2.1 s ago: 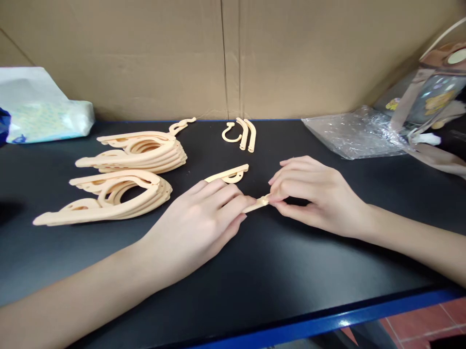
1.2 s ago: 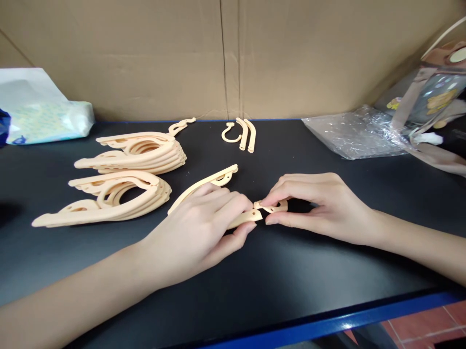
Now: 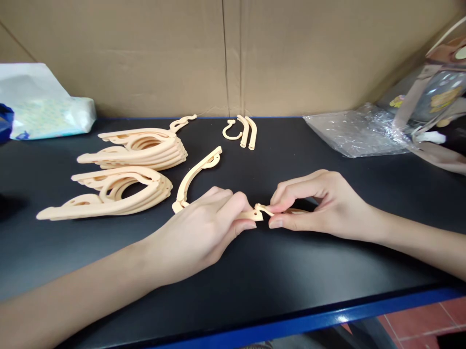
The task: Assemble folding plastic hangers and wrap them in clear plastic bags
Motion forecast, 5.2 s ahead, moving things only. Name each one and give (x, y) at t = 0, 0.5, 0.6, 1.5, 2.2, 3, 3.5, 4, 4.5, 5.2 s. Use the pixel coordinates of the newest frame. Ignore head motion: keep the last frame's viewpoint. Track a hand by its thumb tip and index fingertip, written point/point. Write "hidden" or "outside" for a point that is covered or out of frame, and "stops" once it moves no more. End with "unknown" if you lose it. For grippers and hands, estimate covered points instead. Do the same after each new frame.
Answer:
peach folding hanger body: (181, 199) (183, 196) (183, 195) (182, 195) (181, 192) (183, 193) (185, 194) (186, 192) (186, 193) (237, 229)
peach hanger extension piece: (288, 210) (264, 244) (283, 219) (279, 193) (277, 195) (280, 218) (282, 217) (284, 216) (287, 211) (290, 218)
left hand: (249, 221)/(245, 226) (254, 204)/(249, 210) (253, 207)/(248, 212) (252, 211)/(245, 217) (249, 205)/(244, 213) (254, 212)/(244, 220) (255, 216)/(244, 224) (257, 211)/(244, 217) (254, 217)/(245, 221) (250, 211)/(251, 215)
right hand: (272, 226)/(275, 225) (269, 255)/(277, 257) (272, 229)/(278, 232) (269, 202)/(268, 206) (268, 204)/(268, 207) (271, 220)/(272, 226) (279, 218)/(275, 230) (270, 208)/(284, 217) (272, 206)/(295, 211) (281, 218)/(292, 223)

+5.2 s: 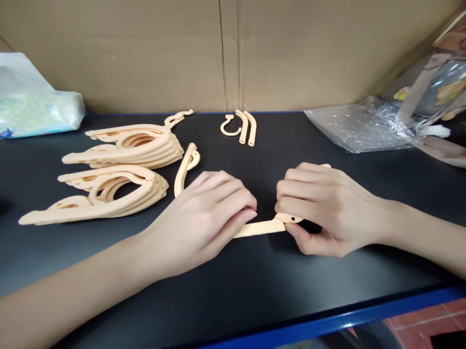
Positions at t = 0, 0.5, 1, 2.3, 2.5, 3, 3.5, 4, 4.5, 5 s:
peach folding hanger body: (237, 231) (230, 230) (228, 225) (228, 219) (229, 220) (232, 213) (254, 218) (280, 219) (278, 223) (261, 189)
peach hanger extension piece: (293, 218) (344, 172) hidden (258, 178) (254, 186) (268, 193) (267, 184) (264, 189) (258, 202) (237, 178)
left hand: (251, 212)/(251, 215) (231, 187)/(236, 181) (222, 182)/(232, 178) (227, 188)/(232, 179) (228, 187)/(231, 175) (223, 184)/(230, 168) (228, 203)/(258, 187) (247, 221)/(269, 204) (264, 250)/(266, 197) (260, 220)/(245, 166)
right hand: (284, 219)/(294, 223) (281, 229)/(305, 227) (280, 210)/(301, 212) (272, 217)/(288, 193) (273, 222)/(283, 197) (285, 194)/(278, 195) (282, 184)/(275, 182) (277, 185)/(270, 182) (278, 193)/(273, 180) (279, 174)/(266, 180)

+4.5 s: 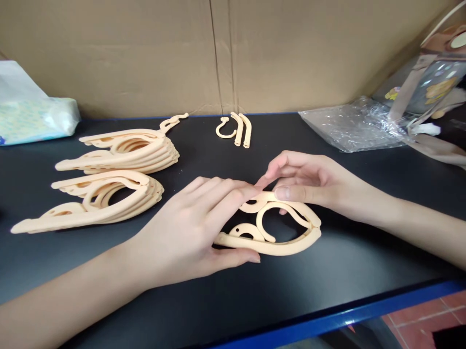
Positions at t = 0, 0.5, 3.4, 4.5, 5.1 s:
peach folding hanger body: (273, 225) (257, 191) (87, 197) stops
peach hanger extension piece: (253, 205) (232, 181) hidden hidden hidden
pair of peach hanger extension pieces: (173, 121) (173, 121) (173, 121) (162, 130) (190, 135)
left hand: (260, 252)/(261, 199) (255, 222)/(239, 168) (224, 269)/(242, 222) (245, 221)/(254, 193) (245, 222)/(254, 196)
right hand: (272, 195)/(267, 183) (272, 176)/(260, 182) (269, 177)/(263, 199) (161, 131)/(150, 128) (192, 137)/(183, 136)

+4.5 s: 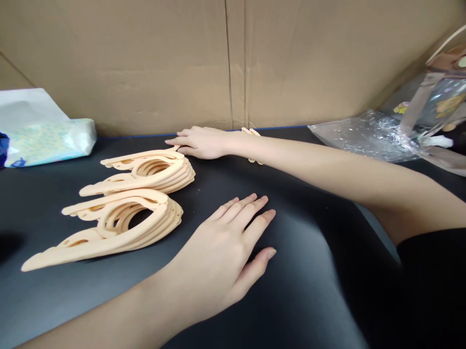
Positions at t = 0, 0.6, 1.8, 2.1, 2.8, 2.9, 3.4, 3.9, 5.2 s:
pair of peach hanger extension pieces: (177, 147) (204, 152) (212, 143) (221, 148) (293, 252) (293, 252) (284, 235) stops
curved peach hanger arm: (247, 132) (247, 132) (247, 132) (247, 132) (247, 132) (247, 132) (247, 132) (247, 132) (245, 161)
left hand: (271, 245)/(275, 213) (270, 246)/(275, 216) (270, 249)/(274, 216) (272, 249)/(275, 217) (296, 273)/(262, 182) (295, 272)/(262, 191) (292, 274)/(275, 201) (289, 267)/(274, 202) (284, 259)/(274, 206)
right hand: (177, 149)/(165, 145) (206, 154)/(196, 152) (217, 139)/(212, 143) (226, 143)/(219, 146) (288, 231)/(270, 242) (294, 234)/(264, 241) (286, 235)/(267, 234) (255, 143)/(262, 118) (250, 182)/(232, 168)

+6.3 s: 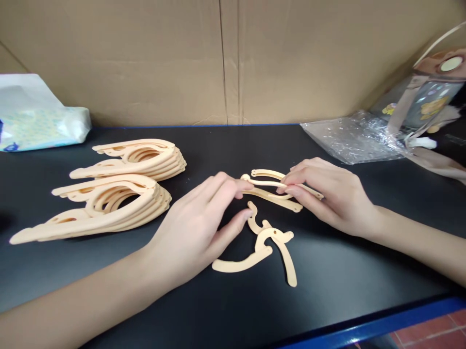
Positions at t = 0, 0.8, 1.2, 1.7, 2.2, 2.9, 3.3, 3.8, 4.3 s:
peach hanger hook: (271, 183) (276, 195) (276, 184) (294, 164) (288, 170) (291, 171) (300, 159) (301, 166) (300, 168)
curved peach hanger arm: (269, 197) (269, 197) (269, 197) (268, 201) (263, 204) (256, 204) (264, 201) (244, 209) (232, 202)
left hand: (247, 209)/(250, 195) (255, 218)/(257, 217) (261, 218)/(255, 217) (250, 206)/(254, 193) (240, 196)/(247, 196) (246, 205)/(262, 203) (238, 213)/(284, 194) (248, 211)/(247, 213) (205, 174)/(213, 189)
right hand: (287, 189)/(284, 195) (296, 192)/(281, 199) (274, 226)/(263, 211) (290, 177)/(281, 170) (284, 188)/(271, 181) (286, 198)/(273, 186) (290, 187)/(278, 173) (288, 197)/(277, 187) (290, 198)/(280, 190)

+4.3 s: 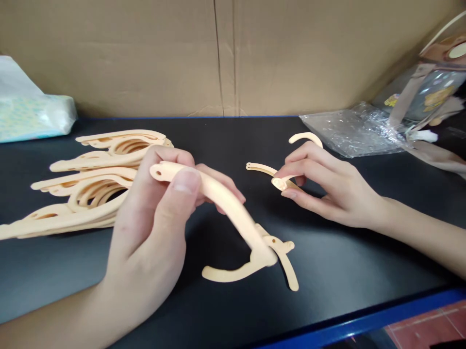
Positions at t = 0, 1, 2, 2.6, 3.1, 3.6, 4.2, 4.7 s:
peach hanger hook: (297, 159) (269, 182) (263, 189) (289, 185) (296, 191) (296, 193) (285, 186) (280, 197)
curved peach hanger arm: (222, 196) (240, 252) (247, 255) (249, 258) (248, 263) (248, 260) (241, 246) (242, 251)
left hand: (192, 165)/(202, 182) (268, 216)/(270, 260) (276, 223)/(242, 271) (279, 226)/(255, 271) (278, 233)/(249, 280) (282, 231)/(253, 274) (274, 213)/(255, 252) (278, 223)/(252, 262)
right hand: (286, 192)/(276, 184) (272, 221)/(255, 213) (274, 229)/(241, 213) (275, 243)/(255, 220) (281, 240)/(256, 220) (275, 245)/(262, 222) (276, 221)/(283, 213) (277, 228)/(277, 219)

